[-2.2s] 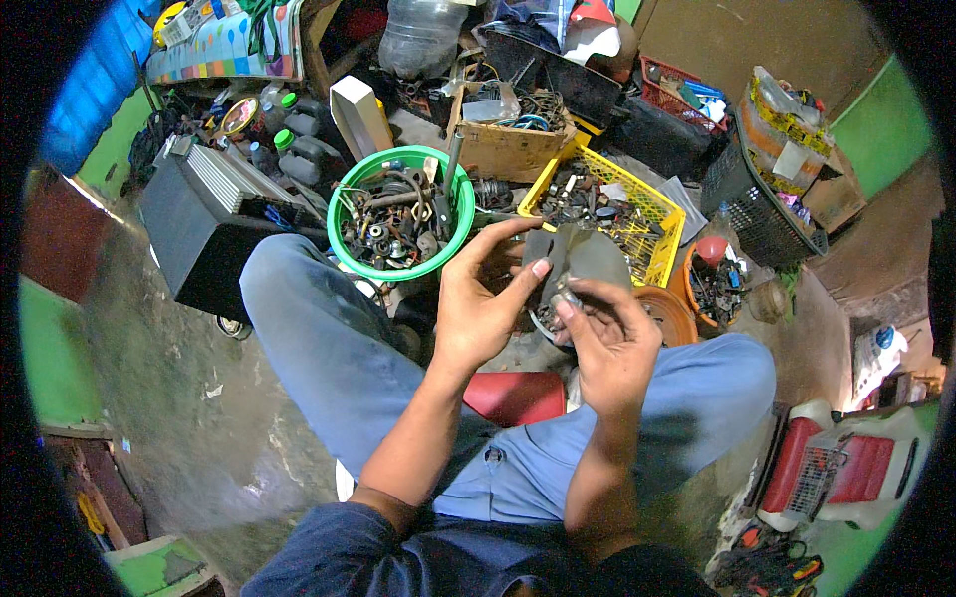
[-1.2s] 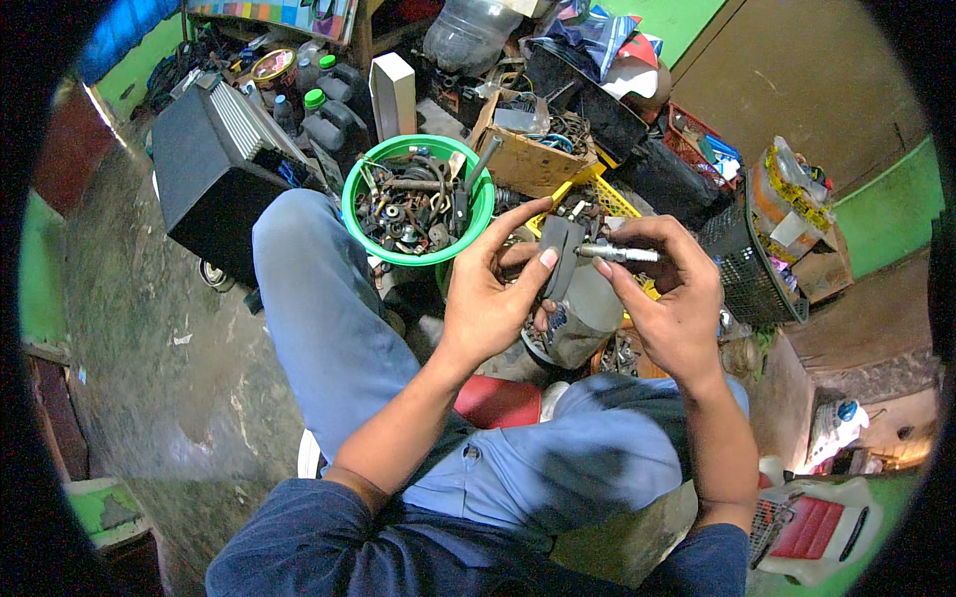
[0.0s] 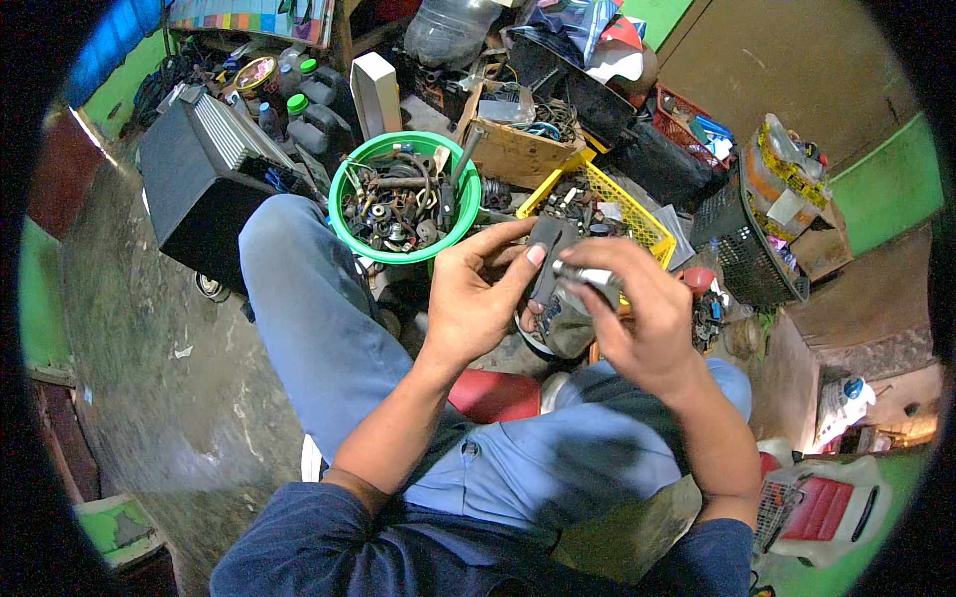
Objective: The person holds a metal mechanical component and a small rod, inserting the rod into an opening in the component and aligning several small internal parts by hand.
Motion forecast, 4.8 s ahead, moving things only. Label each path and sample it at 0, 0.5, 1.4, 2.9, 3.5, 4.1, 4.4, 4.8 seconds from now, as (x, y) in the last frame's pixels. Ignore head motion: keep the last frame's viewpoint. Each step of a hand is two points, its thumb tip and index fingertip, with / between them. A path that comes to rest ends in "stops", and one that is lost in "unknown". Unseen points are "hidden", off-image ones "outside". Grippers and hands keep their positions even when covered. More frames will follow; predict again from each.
metal spark plug with white insulator: (584, 275) (575, 296) (604, 274) (594, 282) (592, 282) (602, 274) (588, 285) (586, 286)
right hand: (584, 285)/(583, 251) (578, 304)/(572, 272) (586, 287)/(586, 258) (583, 290)/(585, 263) (580, 295)/(583, 271) (582, 289)/(583, 264) (578, 301)/(577, 275) (571, 304)/(569, 277)

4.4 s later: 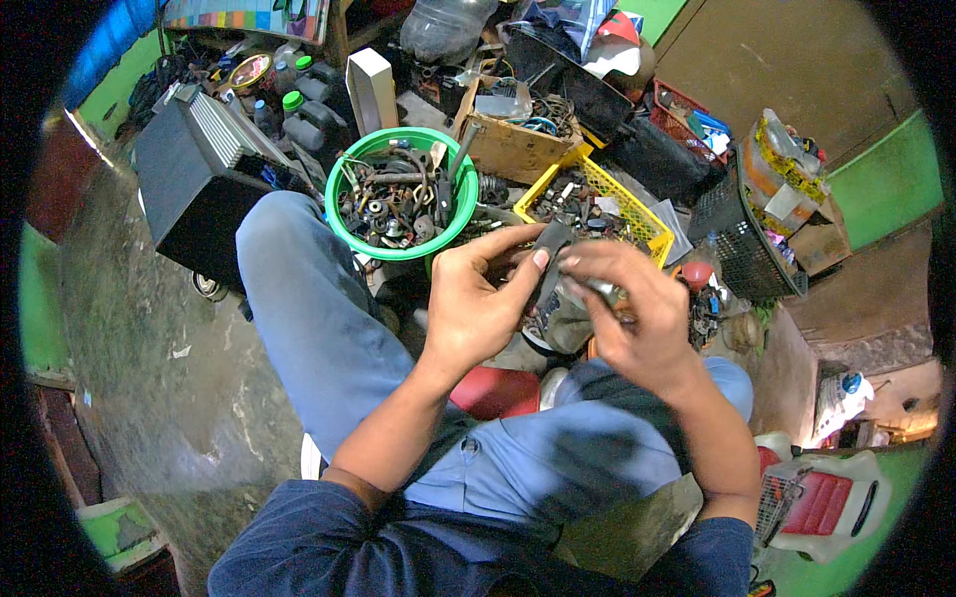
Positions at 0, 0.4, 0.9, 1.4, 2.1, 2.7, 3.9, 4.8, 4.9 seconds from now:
metal spark plug with white insulator: (589, 279) (586, 280) (588, 283) (591, 282) (589, 281) (584, 281) (600, 258) (633, 237) (633, 239)
right hand: (578, 295)/(577, 269) (571, 298)/(569, 271) (573, 294)/(573, 269) (574, 296)/(571, 270) (574, 295)/(572, 269) (578, 290)/(579, 263) (623, 236)/(594, 245) (625, 238)/(630, 227) (635, 239)/(632, 230)

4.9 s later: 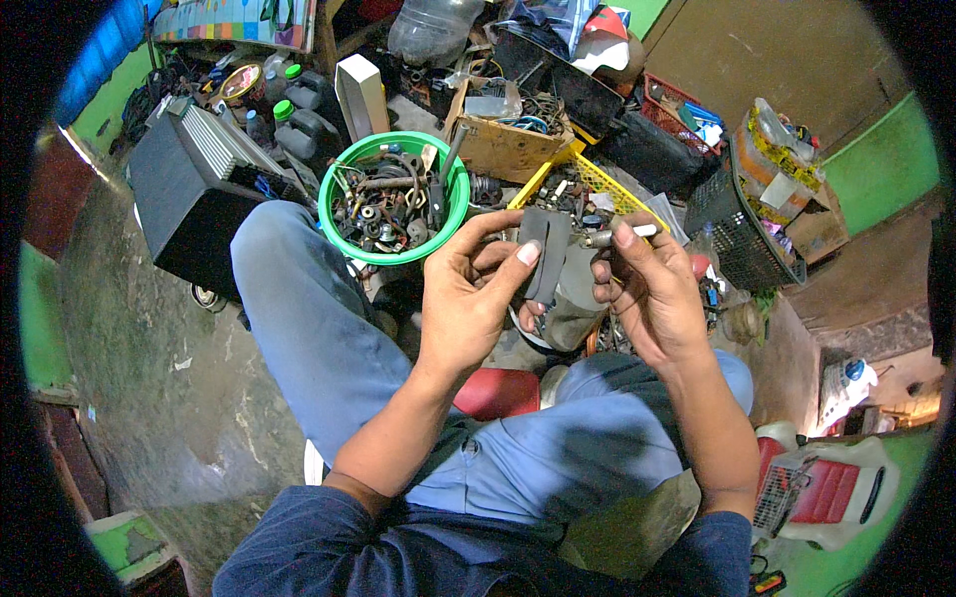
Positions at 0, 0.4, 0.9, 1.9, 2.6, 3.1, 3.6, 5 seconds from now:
metal spark plug with white insulator: (621, 234) (600, 241) (562, 254) (553, 277) (521, 259) (534, 269) (546, 286) (542, 280)
folded dark gray sandpaper: (544, 254) (542, 255) (540, 229) (575, 241) (591, 240) (609, 254) (600, 265) (591, 284)
left hand: (535, 249)/(526, 223) (533, 249)/(518, 226) (556, 261)/(553, 246) (549, 259)/(545, 249) (519, 233)/(528, 231) (529, 241)/(537, 232) (545, 257)/(545, 252) (531, 272)/(512, 279)
right hand: (623, 234)/(621, 225) (627, 232)/(609, 234) (577, 246)/(571, 261) (594, 233)/(595, 209) (596, 237)/(599, 225) (600, 245)/(596, 217) (591, 270)/(595, 252) (594, 296)/(591, 271)

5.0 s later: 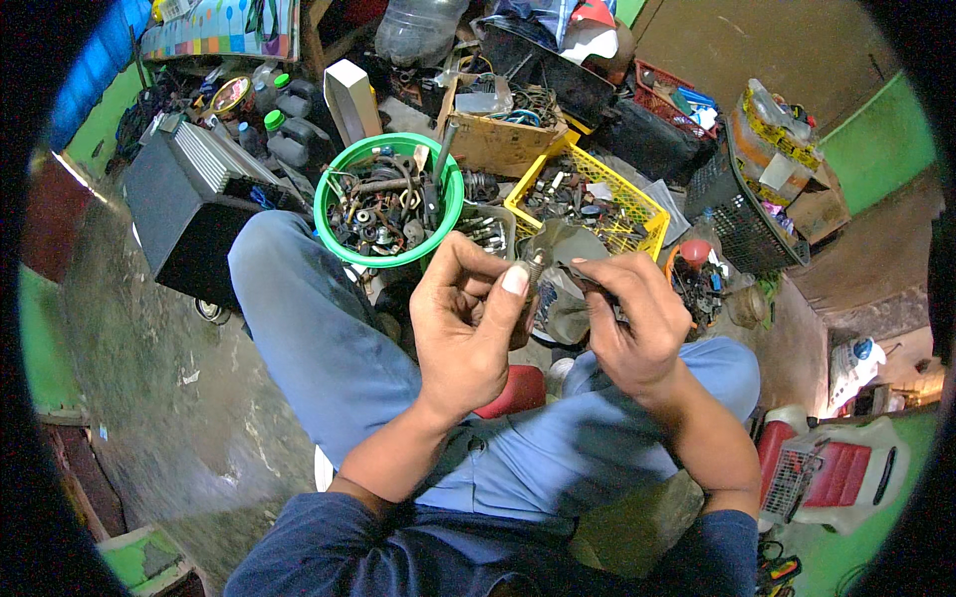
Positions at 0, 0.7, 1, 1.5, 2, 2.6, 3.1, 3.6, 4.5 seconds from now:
metal spark plug with white insulator: (533, 276) (545, 285) stops
folded dark gray sandpaper: (584, 278) (591, 280) (591, 278) (577, 287) (563, 284) (567, 291) (604, 280) (587, 287) (575, 289)
left hand: (521, 269)/(503, 277) (534, 275)/(515, 281) (542, 279)/(527, 285) (541, 283)/(526, 288) (546, 285)/(527, 289) (538, 282)/(519, 291) (534, 274)/(517, 286) (534, 273)/(516, 285) (537, 279)/(525, 287)
right hand: (589, 289)/(583, 265) (591, 287)/(598, 264) (596, 284)/(598, 260) (594, 299)/(590, 270) (596, 327)/(582, 275) (593, 334)/(584, 276) (611, 294)/(613, 267) (600, 298)/(602, 278) (595, 310)/(594, 280)

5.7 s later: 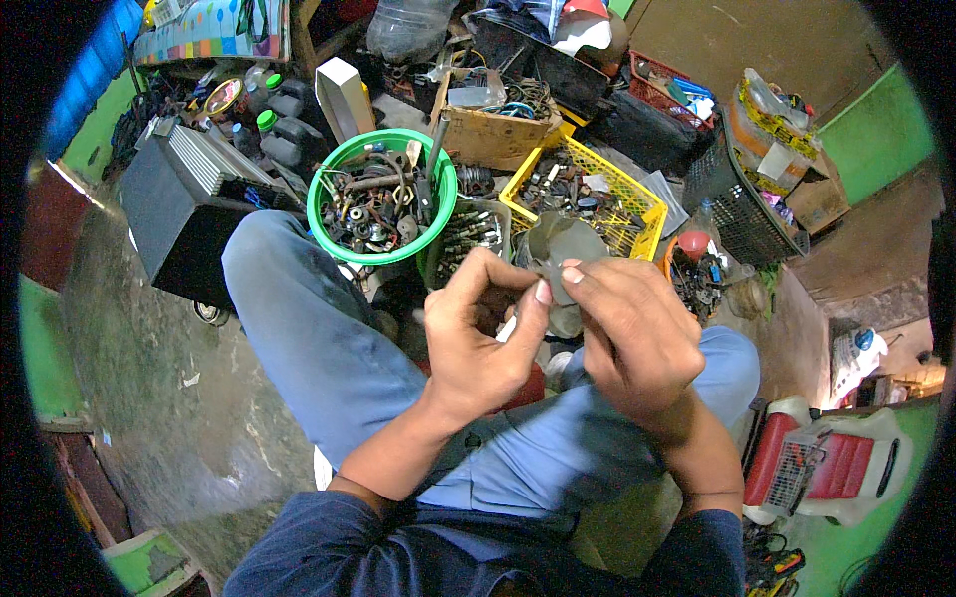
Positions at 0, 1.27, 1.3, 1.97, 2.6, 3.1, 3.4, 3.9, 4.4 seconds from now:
metal spark plug with white insulator: (517, 316) (532, 286) (532, 286) (536, 283) (524, 332) (522, 329) (545, 288) (547, 291) (541, 285)
folded dark gray sandpaper: (559, 282) (584, 271) (583, 272) (570, 285) (560, 288) (565, 280) (610, 260) (582, 279) (569, 280)
right hand: (595, 314)/(579, 267) (605, 282)/(611, 263) (602, 285)/(610, 264) (589, 308)/(589, 280) (583, 329)/(583, 285) (589, 299)/(597, 273) (614, 272)/(632, 247) (598, 290)/(599, 268) (591, 301)/(587, 271)

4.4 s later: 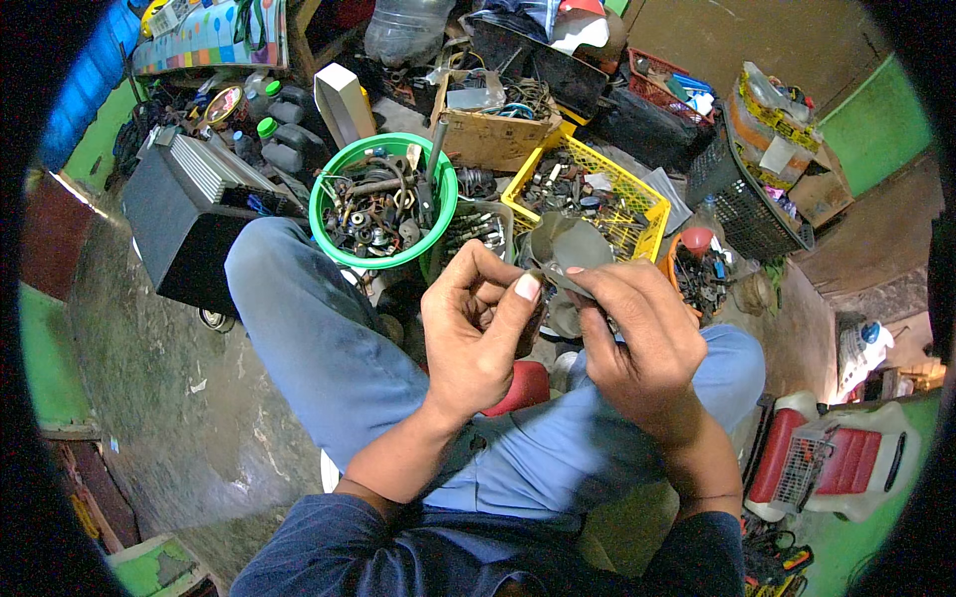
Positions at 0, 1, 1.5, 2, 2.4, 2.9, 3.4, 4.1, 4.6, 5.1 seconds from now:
folded dark gray sandpaper: (568, 281) (562, 277) (600, 257) (584, 279) (569, 276) (617, 240) (587, 263) (577, 264) (558, 270) (553, 266)
left hand: (532, 276)/(517, 287) (544, 284)/(527, 293) (541, 283)/(524, 294) (538, 281)/(523, 289) (545, 287)/(528, 296) (538, 266)/(527, 278) (525, 258)/(521, 269) (529, 264)/(524, 272) (532, 267)/(518, 279) (538, 270)/(524, 282)
right hand: (591, 301)/(585, 271) (588, 290)/(585, 266) (608, 272)/(615, 255) (593, 287)/(599, 274) (586, 285)/(586, 266) (614, 253)/(622, 237) (589, 275)/(599, 259) (583, 281)/(590, 262) (582, 291)/(578, 260) (586, 288)/(577, 261)

